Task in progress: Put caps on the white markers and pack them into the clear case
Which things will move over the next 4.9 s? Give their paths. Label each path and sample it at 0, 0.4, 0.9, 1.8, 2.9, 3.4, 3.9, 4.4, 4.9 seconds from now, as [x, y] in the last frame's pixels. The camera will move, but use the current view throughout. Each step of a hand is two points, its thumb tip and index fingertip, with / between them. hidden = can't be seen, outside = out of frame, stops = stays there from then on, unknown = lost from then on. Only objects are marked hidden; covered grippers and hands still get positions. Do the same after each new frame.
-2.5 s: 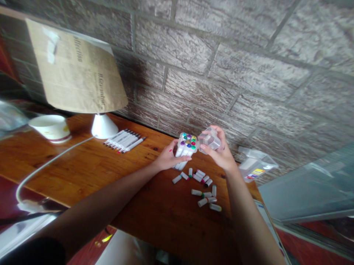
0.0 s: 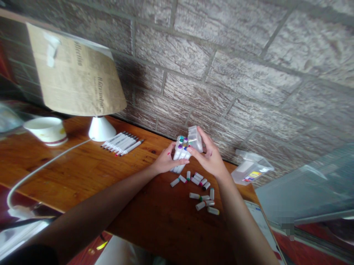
clear case filled with markers: [183, 152] [183, 151] [183, 151] [183, 151] [190, 151] stops
right hand: [189, 150]/[196, 127] [185, 153]/[186, 135] [185, 154]/[186, 135] [182, 155]/[186, 133] [198, 156]/[196, 143] [196, 153]/[195, 142] [197, 153]/[195, 143] [206, 148]/[201, 137] [204, 149]/[199, 143]

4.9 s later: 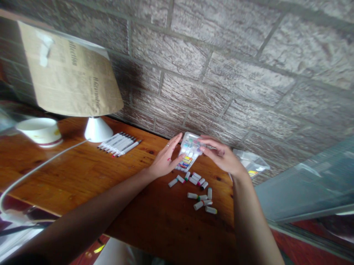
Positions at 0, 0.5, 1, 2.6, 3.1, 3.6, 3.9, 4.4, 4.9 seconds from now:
clear case filled with markers: [189, 152] [189, 153] [188, 153] [189, 151] [205, 149] [218, 147] stops
left hand: [184, 158]/[182, 136] [183, 154]/[188, 140] [184, 155]/[184, 139] [184, 160]/[185, 146] [181, 162]/[182, 147] stops
right hand: [202, 149]/[197, 143] [200, 151]/[197, 143] [197, 155]/[198, 144] [194, 157]/[197, 141] unknown

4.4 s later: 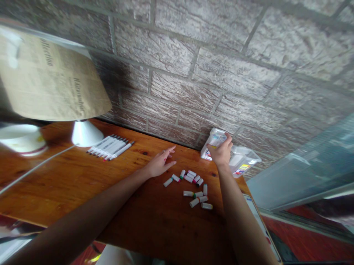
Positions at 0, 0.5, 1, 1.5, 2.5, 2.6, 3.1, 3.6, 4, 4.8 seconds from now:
left hand: [175, 162]/[175, 147] [176, 162]/[176, 148] [174, 162]/[175, 150] [174, 165]/[176, 152] [175, 165]/[175, 153] [176, 165]/[175, 154] [175, 166]/[176, 155] stops
right hand: [209, 145]/[224, 135] [211, 145]/[224, 134] [211, 136]/[226, 127] [210, 131]/[206, 139] [207, 161]/[206, 171] [206, 162]/[204, 171] [203, 163]/[202, 170] [202, 162]/[202, 169] [201, 164]/[202, 171] [207, 162]/[204, 170]

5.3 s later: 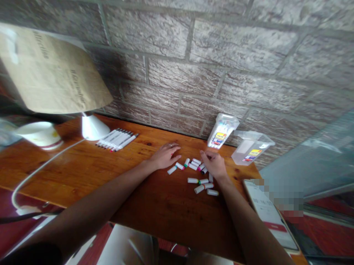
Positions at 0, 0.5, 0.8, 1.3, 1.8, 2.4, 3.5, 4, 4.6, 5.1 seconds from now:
clear case filled with markers: [222, 132] [222, 132] [222, 132] [222, 132] [222, 132] [225, 130] [251, 137] stops
empty clear case: [251, 148] [251, 148] [252, 147] [268, 136] [188, 131] [176, 128] [183, 134] [187, 136] [195, 133] [197, 134]
left hand: [181, 156]/[181, 148] [180, 156]/[181, 150] [180, 156]/[181, 150] [180, 156]/[181, 148] [185, 151]/[184, 139] [181, 145]/[176, 134] [184, 150]/[181, 137] [186, 151]/[184, 139] [194, 147]/[192, 139] [192, 145]/[193, 139]
right hand: [201, 151]/[204, 162] [248, 142]/[293, 144] [238, 149]/[267, 148] [247, 140]/[289, 140] [179, 148]/[201, 133] [217, 134]/[234, 131] [210, 139]/[230, 131] [212, 146]/[210, 146] [211, 147]/[208, 148] [206, 150]/[203, 151]

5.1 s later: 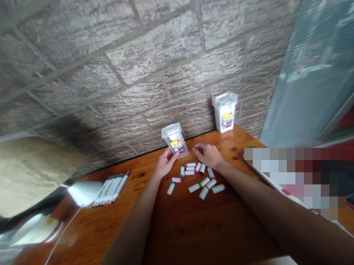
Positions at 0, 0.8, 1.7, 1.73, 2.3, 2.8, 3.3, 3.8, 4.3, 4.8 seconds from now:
uncapped white marker: [121, 186] [121, 186] [121, 186] [121, 186] [148, 175] [157, 171] [157, 171] [157, 172] [155, 170] [164, 175]
left hand: [178, 153]/[178, 146] [173, 161]/[170, 170] [169, 161]/[166, 164] [166, 160]/[162, 165] [165, 166]/[161, 172] [174, 167]/[169, 175] [174, 167]/[169, 175] [175, 167]/[169, 175] [167, 163]/[164, 165] [170, 171]/[163, 175]
right hand: [194, 149]/[193, 151] [190, 151]/[195, 159] [187, 164]/[188, 166] [187, 164]/[188, 166] [188, 164]/[188, 166] [185, 165]/[188, 166] [184, 166]/[187, 167] stops

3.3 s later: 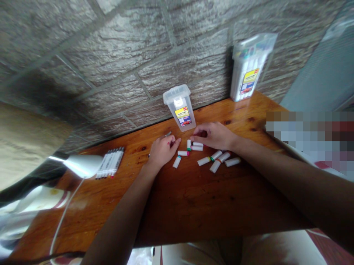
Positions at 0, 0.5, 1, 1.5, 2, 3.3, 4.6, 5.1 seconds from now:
uncapped white marker: [160, 144] [160, 145] [157, 143] [167, 149] [169, 149] [176, 137] [177, 139] [175, 135]
left hand: [179, 139]/[174, 148] [180, 139]/[173, 148] [171, 135]/[168, 137] [175, 143]/[167, 148] [177, 142]/[166, 150] [181, 129]/[173, 142] [176, 132]/[184, 137] [180, 135]/[185, 137]
right hand: [191, 138]/[194, 139] [191, 141]/[194, 140] [191, 141]/[194, 140] [191, 140]/[194, 140] [190, 142]/[194, 141] [176, 151]/[179, 157] [179, 148]/[181, 158] [182, 145]/[180, 149]

